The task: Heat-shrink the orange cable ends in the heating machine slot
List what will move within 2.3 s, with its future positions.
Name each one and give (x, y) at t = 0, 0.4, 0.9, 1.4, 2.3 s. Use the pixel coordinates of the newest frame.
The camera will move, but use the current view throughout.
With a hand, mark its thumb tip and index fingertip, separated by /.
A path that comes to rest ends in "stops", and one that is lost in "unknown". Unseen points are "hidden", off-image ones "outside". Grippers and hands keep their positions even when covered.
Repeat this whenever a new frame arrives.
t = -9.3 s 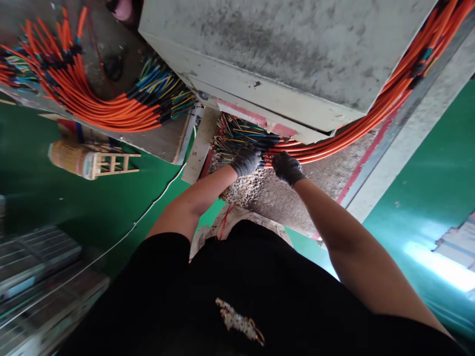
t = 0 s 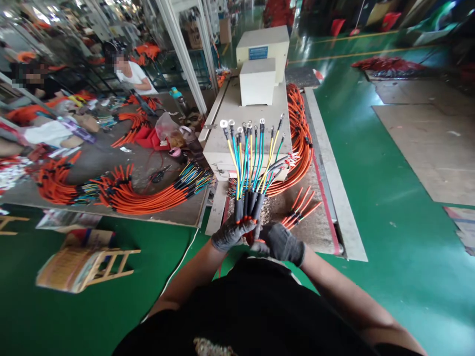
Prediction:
bunch of orange cables with coloured wire ends: (251, 229) (255, 229) (258, 230) (270, 228) (270, 228)
left hand: (256, 222)/(255, 230) (260, 229)/(259, 232) (267, 228)/(261, 238) (276, 236)/(276, 235) (278, 236)/(274, 239)
right hand: (254, 246)/(257, 245) (288, 170)/(281, 180) (289, 173)/(284, 187) (314, 158)/(309, 173) (300, 170)/(304, 185)

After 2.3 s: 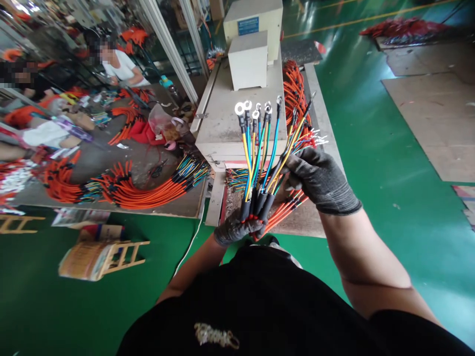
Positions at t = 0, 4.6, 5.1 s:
bunch of orange cables with coloured wire ends: (256, 218) (276, 192) (273, 194)
right hand: (283, 156)/(290, 172) (277, 188)/(271, 189) (273, 189)/(268, 189)

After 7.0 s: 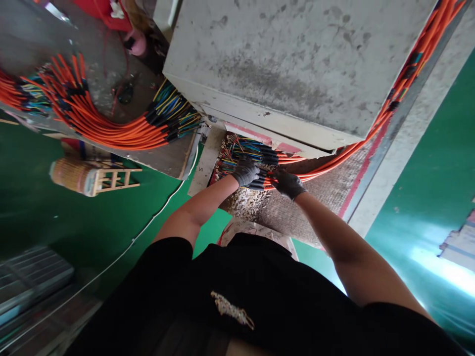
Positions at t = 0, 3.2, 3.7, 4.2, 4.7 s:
bunch of orange cables with coloured wire ends: (275, 182) (284, 175) (282, 175) stops

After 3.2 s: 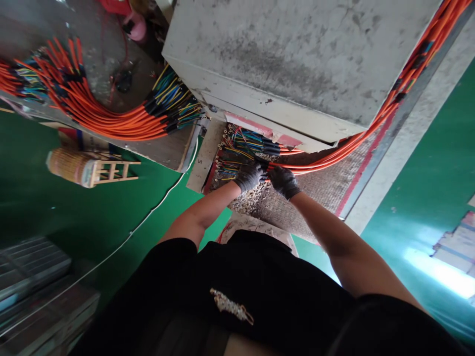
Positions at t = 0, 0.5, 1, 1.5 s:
left hand: (260, 176)/(263, 175) (254, 180)/(255, 181) (250, 183)/(253, 180) (227, 195)/(230, 192)

